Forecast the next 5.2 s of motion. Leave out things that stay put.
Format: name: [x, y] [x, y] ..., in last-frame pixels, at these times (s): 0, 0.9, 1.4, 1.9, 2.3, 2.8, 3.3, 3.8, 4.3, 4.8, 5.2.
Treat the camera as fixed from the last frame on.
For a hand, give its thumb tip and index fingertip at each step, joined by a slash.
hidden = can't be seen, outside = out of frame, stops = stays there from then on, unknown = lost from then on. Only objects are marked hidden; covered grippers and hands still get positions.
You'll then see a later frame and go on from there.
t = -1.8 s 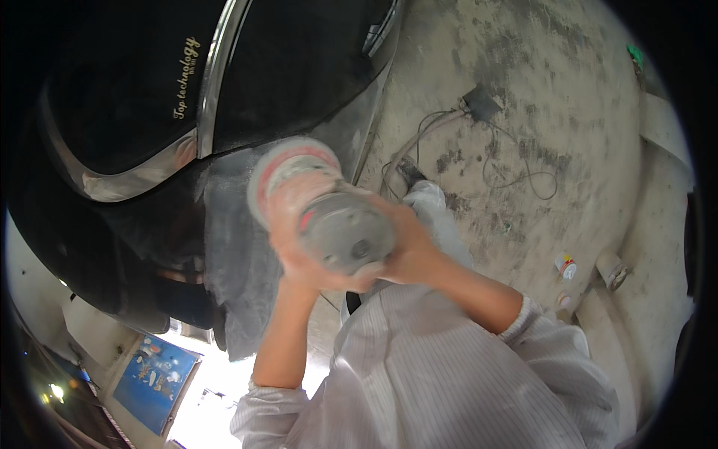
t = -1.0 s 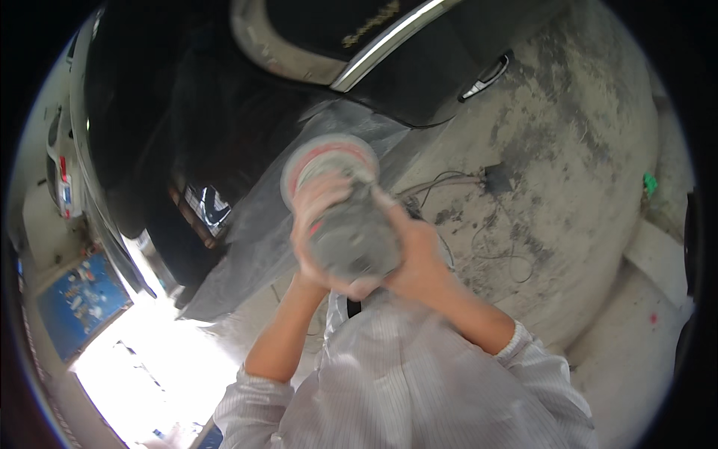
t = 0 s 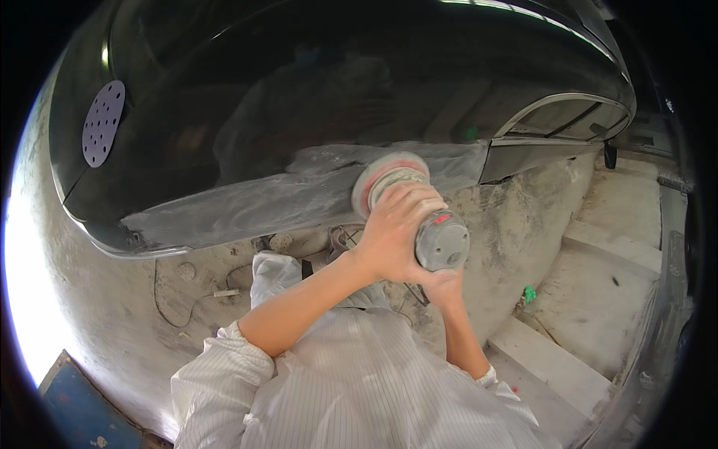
gray electric rotary sander: [415, 216] [355, 221] [259, 234] [244, 232] [432, 203] [297, 241] [255, 247] [119, 271] [150, 262] [166, 262] [173, 266]
left hand: [447, 276]/[444, 206] [378, 286]/[378, 206] [312, 297]/[295, 218] [265, 307]/[238, 230] [441, 257]/[451, 200] [315, 323]/[302, 229] [286, 326]/[235, 241] [132, 335]/[105, 274] [153, 324]/[117, 273] [171, 334]/[130, 284] [185, 341]/[137, 290]
right hand: [410, 256]/[430, 221] [346, 274]/[374, 224] [283, 297]/[300, 230] [284, 300]/[292, 231] [409, 253]/[432, 219] [310, 291]/[324, 227] [267, 289]/[294, 235] [171, 312]/[141, 249] [211, 311]/[193, 256] [221, 304]/[212, 250] [221, 304]/[212, 253]

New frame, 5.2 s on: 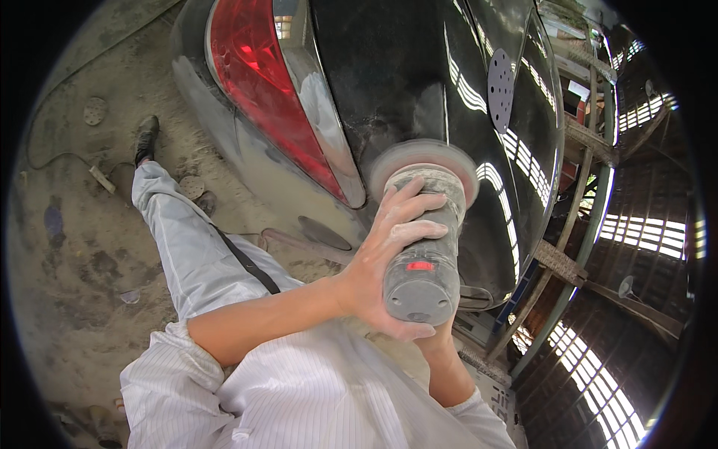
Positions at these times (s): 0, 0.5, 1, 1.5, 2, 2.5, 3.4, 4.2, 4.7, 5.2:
gray electric rotary sander: [424, 233] [416, 198] [398, 87] [405, 48] [438, 206] [440, 55] [454, 182] [487, 209] [425, 158] [452, 193]
left hand: [426, 328]/[444, 232] [421, 316]/[436, 177] [432, 232]/[410, 3] [465, 171]/outside [461, 320]/[493, 185] [529, 171]/outside [479, 312]/[517, 163] [509, 318]/[545, 212] [443, 304]/[489, 130] [471, 311]/[515, 179]
right hand: [395, 294]/[425, 252] [380, 279]/[420, 222] [354, 230]/[417, 148] [345, 193]/[425, 106] [394, 286]/[424, 236] [388, 225]/[442, 142] [398, 268]/[427, 230] [449, 257]/[454, 229] [379, 270]/[414, 234] [399, 276]/[433, 237]

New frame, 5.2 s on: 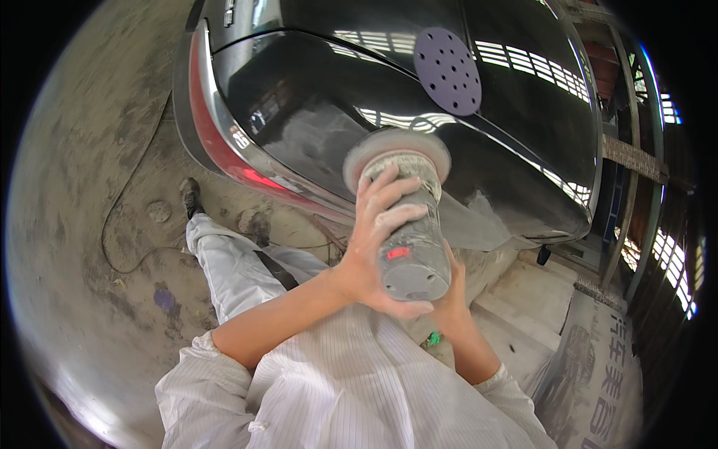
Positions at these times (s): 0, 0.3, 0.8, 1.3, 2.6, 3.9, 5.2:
gray electric rotary sander: [406, 218] [301, 159] [273, 112] [314, 134] [393, 229] [261, 144] [331, 206]
left hand: [425, 304]/[422, 210] [296, 273]/[277, 118] [207, 208]/[243, 60] [307, 239]/[304, 102] [412, 315]/[406, 222] [190, 245]/[230, 107] [315, 317]/[339, 161]
right hand: [396, 279]/[420, 241] [331, 256]/[355, 207] [300, 249]/[339, 171] [311, 242]/[353, 167] [389, 294]/[396, 252] [288, 262]/[318, 203] [321, 297]/[350, 257]

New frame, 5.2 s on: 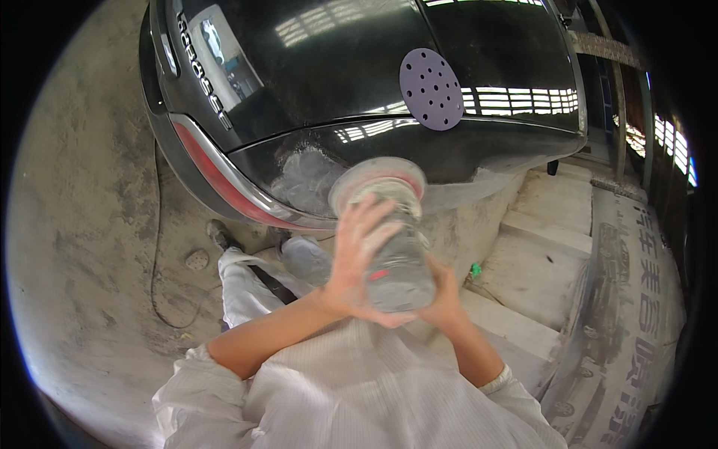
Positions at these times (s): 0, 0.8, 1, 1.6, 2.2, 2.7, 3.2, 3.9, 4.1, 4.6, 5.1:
gray electric rotary sander: [388, 236] [467, 202] [429, 211] [477, 211] [477, 205] [490, 210] [489, 215] [478, 214] [448, 218] [440, 221] [325, 222]
purple perforated sanding disc: [431, 89] [441, 90] [398, 52] [402, 11] stops
left hand: [409, 314]/[397, 223] [459, 185]/[466, 138] [405, 99]/[418, 64] [491, 260]/[515, 194] [477, 247]/[507, 186] [491, 253]/[514, 199] [486, 254]/[513, 205] [487, 257]/[510, 215] [456, 262]/[483, 210] [451, 272]/[482, 232] [386, 285]/[382, 210]
right hand: [397, 293]/[407, 259] [442, 245]/[458, 233] [434, 254]/[450, 233] [449, 252]/[460, 235] [455, 249]/[465, 232] [467, 251]/[475, 234] [465, 252]/[474, 236] [447, 250]/[452, 241] [422, 270]/[436, 243] [411, 263]/[426, 246] [317, 306]/[345, 250]

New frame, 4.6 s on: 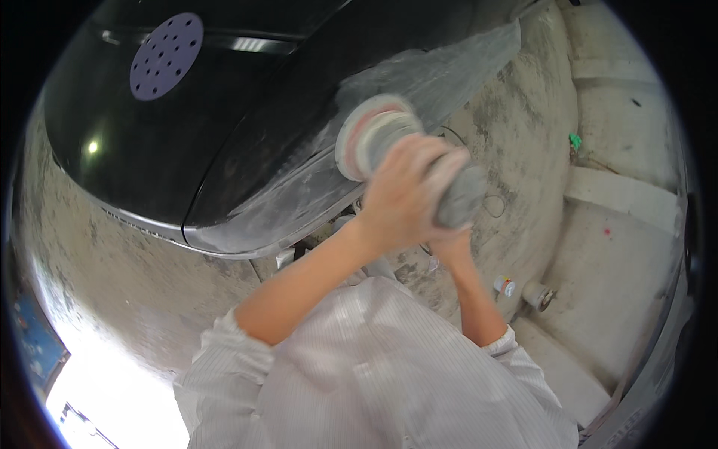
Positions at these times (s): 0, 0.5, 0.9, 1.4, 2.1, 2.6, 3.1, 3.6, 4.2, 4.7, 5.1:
gray electric rotary sander: [411, 162] [242, 276] [359, 184] [285, 257] [235, 276] [228, 263] [224, 267] [248, 219] [304, 156] [254, 228] [289, 176]
left hand: [453, 222]/[453, 157] [312, 307]/[245, 261] [419, 254]/[355, 140] [309, 322]/[234, 298] [267, 330]/[181, 296] [266, 329]/[163, 252] [263, 329]/[149, 260] [278, 280]/[173, 197] [350, 211]/[247, 93] [304, 261]/[216, 174] [341, 244]/[240, 136]
right hand: [413, 222]/[425, 191] [297, 325]/[300, 268] [379, 257]/[387, 232] [322, 303]/[341, 258] [291, 320]/[299, 284] [293, 312]/[296, 274] [280, 338]/[290, 275] [300, 308]/[306, 233] [359, 256]/[364, 197] [314, 300]/[321, 235] [337, 261]/[350, 207]

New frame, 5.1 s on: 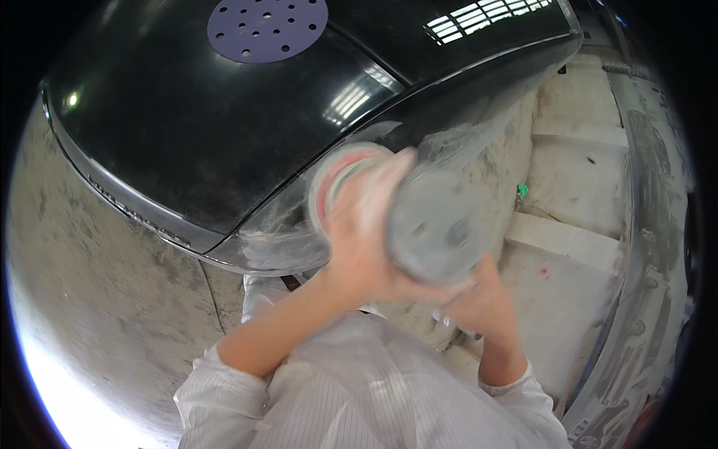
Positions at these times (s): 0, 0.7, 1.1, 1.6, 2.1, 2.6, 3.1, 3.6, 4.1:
gray electric rotary sander: [398, 210] [327, 279] [431, 209] [395, 202] [394, 222] [420, 231] [432, 217] [403, 232] [439, 204]
left hand: [452, 277]/[401, 166] [395, 328]/[330, 250] [466, 269]/[452, 171] [430, 267]/[366, 167] [400, 240]/[350, 182] [441, 245]/[415, 196] [487, 262]/[427, 180] [466, 289]/[409, 191] [469, 262]/[455, 178]
right hand: [419, 288]/[429, 245] [375, 333]/[383, 289] [433, 281]/[451, 238] [402, 292]/[419, 226] [428, 292]/[426, 238] [440, 290]/[433, 244] [445, 280]/[440, 231] [433, 290]/[421, 246] [450, 274]/[449, 226]

